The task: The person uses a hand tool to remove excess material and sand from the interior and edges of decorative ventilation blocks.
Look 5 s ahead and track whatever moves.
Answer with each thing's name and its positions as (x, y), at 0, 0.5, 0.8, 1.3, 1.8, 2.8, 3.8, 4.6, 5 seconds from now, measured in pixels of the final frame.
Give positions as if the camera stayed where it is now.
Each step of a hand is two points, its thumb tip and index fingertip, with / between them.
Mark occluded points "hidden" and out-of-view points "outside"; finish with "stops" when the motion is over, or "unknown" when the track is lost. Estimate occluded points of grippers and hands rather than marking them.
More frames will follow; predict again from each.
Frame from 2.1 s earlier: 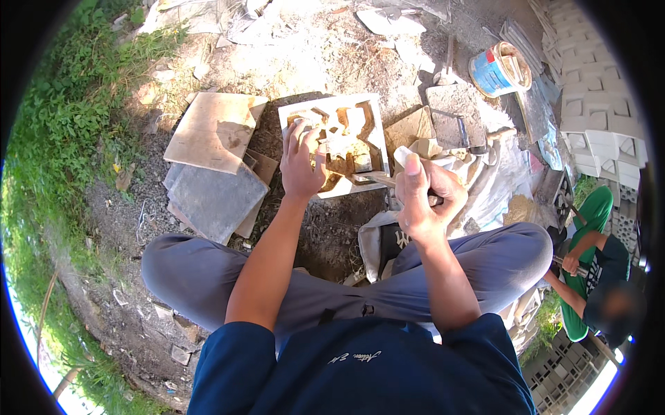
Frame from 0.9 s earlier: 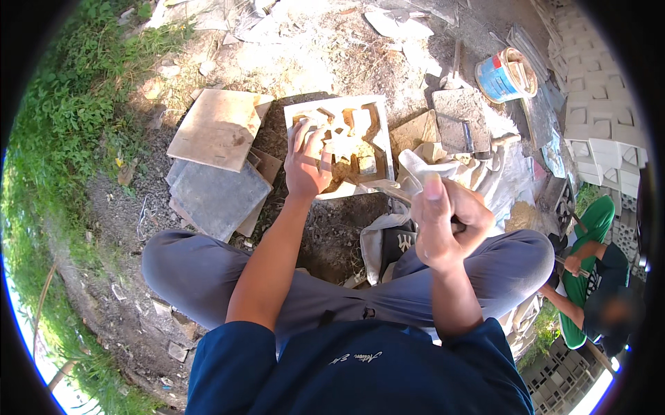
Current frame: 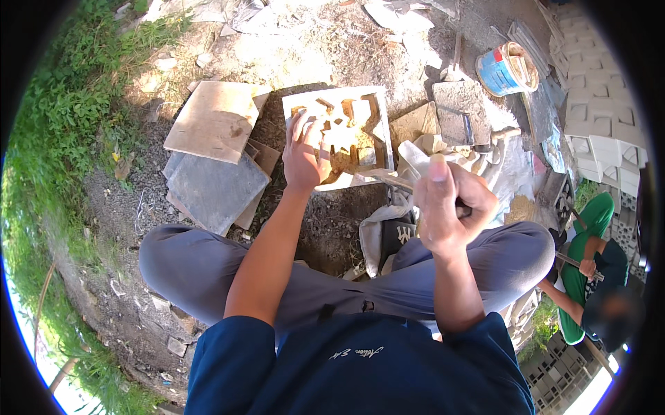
metal tamping tool with flat head: (403, 185) (402, 185) (402, 181) (402, 182) (397, 183) (395, 180) (388, 168) stops
right hand: (426, 160)/(439, 206) (438, 175)/(435, 217) (428, 160)/(425, 204) (416, 155)/(429, 197) (408, 164)/(427, 208) (403, 157)/(416, 197) (453, 200)/(436, 217) (427, 194)/(433, 216) (424, 192)/(436, 213)

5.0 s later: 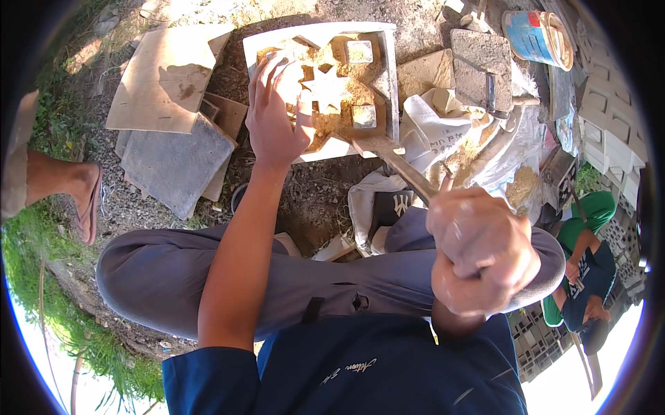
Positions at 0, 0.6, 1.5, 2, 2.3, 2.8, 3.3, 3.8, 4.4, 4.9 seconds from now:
metal tamping tool with flat head: (414, 178) (421, 194) (369, 184) (349, 181) (330, 156) (342, 162) (345, 189) (343, 175) (319, 156) (352, 164)
left hand: (304, 94)/(288, 61) (279, 97)/(284, 68) (273, 94)/(272, 62) (278, 88)/(271, 56) (278, 85)/(271, 55) (281, 90)/(271, 58) (283, 96)/(277, 65) (287, 97)/(276, 64) (288, 93)/(276, 61) (288, 96)/(279, 67)
right hand: (468, 254)/(471, 270) (477, 262)/(466, 281) (505, 179)/(446, 207) (510, 181)/(436, 209) (500, 172)/(426, 194) (477, 128)/(420, 176) (399, 218)/(385, 212) (444, 306)/(394, 206) (393, 211)/(380, 202) (442, 179)/(419, 212)

